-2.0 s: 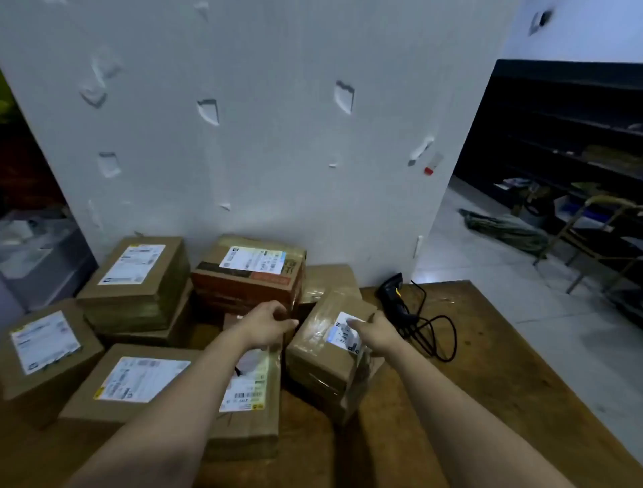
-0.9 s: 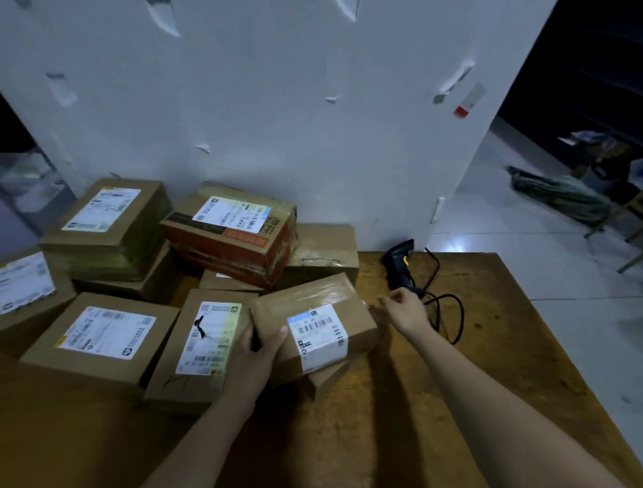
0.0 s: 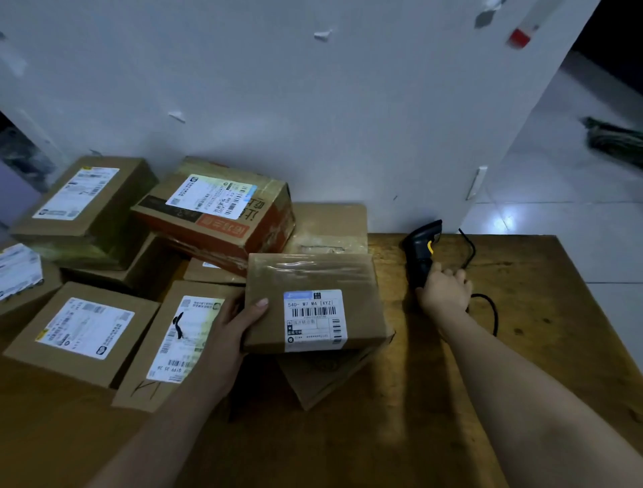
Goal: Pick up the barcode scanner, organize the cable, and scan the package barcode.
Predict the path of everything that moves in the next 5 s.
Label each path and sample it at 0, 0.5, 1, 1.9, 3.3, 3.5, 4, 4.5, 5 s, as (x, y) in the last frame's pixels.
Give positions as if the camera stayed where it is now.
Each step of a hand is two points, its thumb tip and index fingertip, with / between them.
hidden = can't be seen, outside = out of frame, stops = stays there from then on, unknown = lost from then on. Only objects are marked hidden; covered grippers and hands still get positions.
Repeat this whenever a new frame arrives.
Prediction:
taped cardboard box with blue-and-white label: (313, 302) (303, 326) (296, 367) outside stops
black corded barcode scanner: (421, 257) (419, 316) (421, 351) (355, 287) (334, 278) (338, 279) (279, 249) (226, 234) (253, 226)
left hand: (273, 305)/(267, 286) (257, 320)/(256, 303) (260, 317)/(264, 314) (391, 288)/(393, 282) (324, 243)/(342, 257) (325, 244)/(349, 258) (276, 212)/(300, 226) (203, 180)/(232, 211) (273, 234)/(274, 207)
right hand: (415, 288)/(437, 267) (400, 343)/(436, 313) (421, 410)/(440, 375) (378, 420)/(433, 346) (398, 372)/(408, 359) (400, 379)/(408, 357) (546, 354)/(543, 343) (590, 402)/(593, 407) (360, 293)/(375, 246)

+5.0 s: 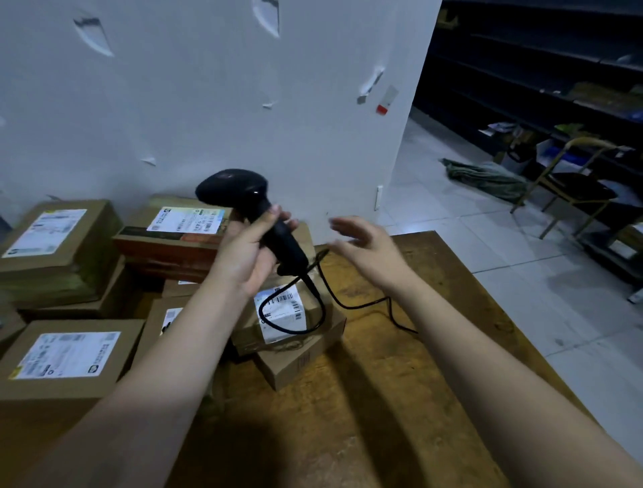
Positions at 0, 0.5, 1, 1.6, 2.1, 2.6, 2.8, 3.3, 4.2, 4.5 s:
taped cardboard box with blue-and-white label: (281, 312) (281, 312) (281, 312) (274, 303) (254, 248) (233, 245) (231, 247) (228, 247) (231, 254) (218, 266)
black corded barcode scanner: (257, 214) (242, 182) (324, 280) (328, 296) (333, 266) (247, 330) (253, 333) (254, 340) (258, 342) (282, 322)
left hand: (280, 208)/(269, 202) (274, 170)/(261, 162) (352, 276)/(352, 270) (253, 305)/(243, 315) (221, 275)/(198, 258) (207, 279)/(180, 250) (207, 284)/(178, 251) (206, 283)/(176, 250) (203, 287)/(174, 255) (181, 300)/(158, 273)
right hand: (327, 245)/(329, 221) (338, 314)/(337, 286) (315, 307)/(307, 283) (319, 314)/(320, 300) (317, 287)/(320, 283) (247, 330)/(252, 334) (255, 335)/(263, 340) (258, 336)/(264, 343) (260, 341)/(264, 342) (270, 327)/(284, 304)

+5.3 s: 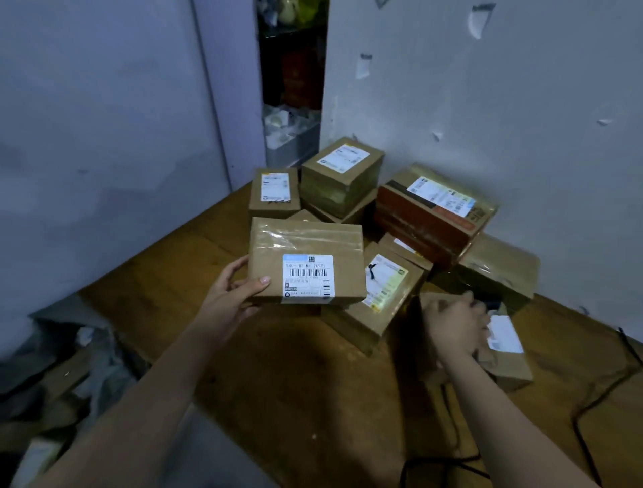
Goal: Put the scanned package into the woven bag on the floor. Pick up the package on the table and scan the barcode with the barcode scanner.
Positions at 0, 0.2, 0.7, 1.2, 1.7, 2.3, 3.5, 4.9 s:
taped cardboard box with blue-and-white label: (306, 262) (236, 266) outside outside outside hidden hidden hidden
black corded barcode scanner: (480, 307) (467, 336) (467, 336) (467, 336) (467, 336) (467, 336) (467, 336) (473, 321)
cardboard box with black scribble on label: (379, 294) (379, 294) (379, 294) (379, 294) (379, 294) (379, 294) (371, 299) (397, 247)
left hand: (263, 284)/(251, 260) (170, 291)/(168, 279) outside outside outside (302, 273)/(305, 277) (356, 297)/(342, 281) (383, 256)/(376, 237)
right hand: (423, 297)/(451, 289) (289, 264)/(293, 266) (8, 362)/(25, 360) outside (38, 332)/(43, 336) (368, 320)/(363, 316) (400, 312)/(402, 317) (464, 315)/(475, 325)

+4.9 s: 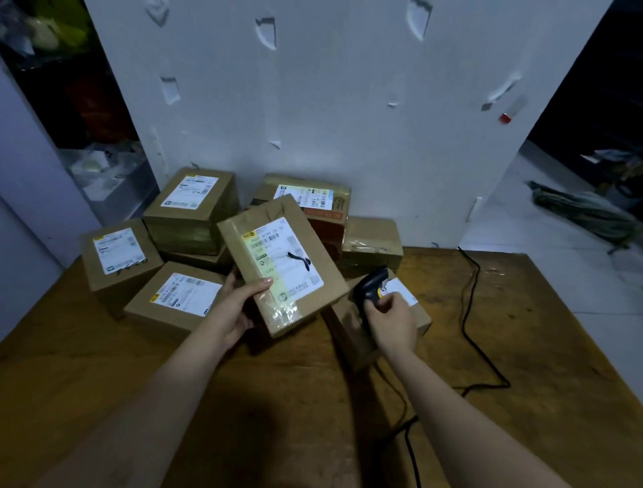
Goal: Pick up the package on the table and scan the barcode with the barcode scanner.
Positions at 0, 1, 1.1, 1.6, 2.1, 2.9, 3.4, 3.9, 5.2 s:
black corded barcode scanner: (372, 297) (320, 303) (321, 304) (327, 311) (326, 309) (331, 316) (332, 319) (345, 313) (331, 349)
cardboard box with black scribble on label: (282, 265) (288, 286) (288, 286) (289, 290) (289, 290) (290, 294) (292, 291) (288, 290) (260, 297)
left hand: (273, 283)/(258, 264) (280, 308)/(251, 263) (280, 308)/(251, 263) (278, 313)/(252, 266) (279, 312)/(253, 267) (278, 317)/(254, 269) (279, 313)/(253, 267) (270, 311)/(256, 265) (243, 291)/(261, 249)
right hand: (363, 299)/(375, 303) (303, 323)/(304, 299) (303, 324)/(305, 303) (307, 327)/(309, 308) (307, 328)/(309, 311) (310, 334)/(314, 318) (311, 336)/(315, 321) (327, 339)/(328, 312) (323, 381)/(322, 362)

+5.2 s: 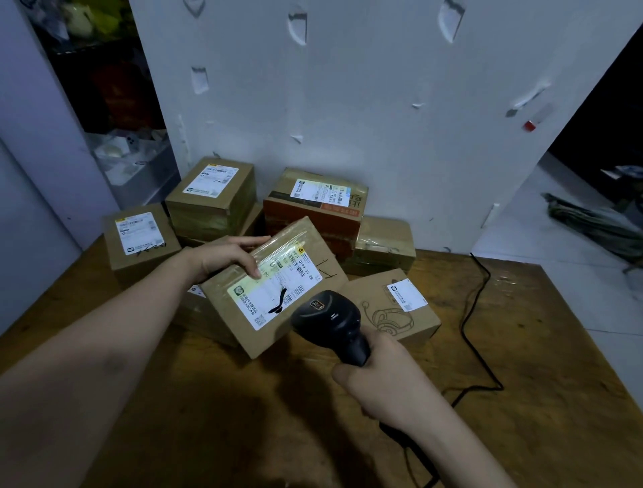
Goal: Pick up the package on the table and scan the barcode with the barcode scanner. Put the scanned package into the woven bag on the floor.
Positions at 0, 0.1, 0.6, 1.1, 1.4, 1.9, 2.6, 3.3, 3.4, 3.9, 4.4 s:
black corded barcode scanner: (343, 340) (346, 336) (380, 304) (382, 318) (382, 318) (382, 318) (382, 318) (382, 318) (382, 318) (382, 304) (324, 326)
cardboard box with black scribble on label: (275, 286) (275, 286) (255, 311) (137, 365) outside outside outside stops
cardboard box with yellow-cornered white label: (201, 307) (201, 307) (201, 307) (201, 307) (201, 307) (201, 307) (201, 307) (201, 307) (201, 307) (166, 257) (209, 313)
left hand: (259, 278)/(277, 240) (258, 280)/(274, 240) (229, 338)/(231, 306) outside outside unknown
right hand: (336, 369)/(335, 351) (336, 362)/(338, 339) (367, 329)/(378, 309) (148, 379)/(150, 381) outside outside outside (260, 339)/(260, 338) (265, 331)/(269, 326) (356, 309)/(388, 298) (305, 325)/(311, 315)

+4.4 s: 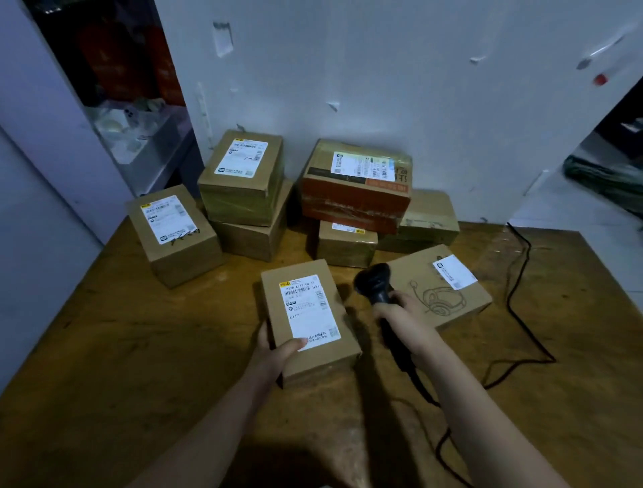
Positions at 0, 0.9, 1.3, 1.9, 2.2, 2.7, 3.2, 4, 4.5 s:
black corded barcode scanner: (384, 310) (342, 317) (342, 309) (364, 324) (355, 352) (354, 361) stops
cardboard box with yellow-cornered white label: (309, 320) (311, 327) (312, 328) (305, 334) (279, 341) (251, 368) outside outside outside
left hand: (307, 340)/(275, 321) (312, 346)/(280, 324) (315, 348)/(285, 322) (293, 355)/(278, 332) (263, 364)/(248, 335) (229, 400)/(207, 367) outside outside outside
right hand: (370, 313)/(374, 301) (295, 290)/(314, 313) (297, 278)/(316, 303) (354, 347)/(364, 326) (361, 371)/(357, 349) (279, 361)/(281, 335) outside/(48, 466) outside outside

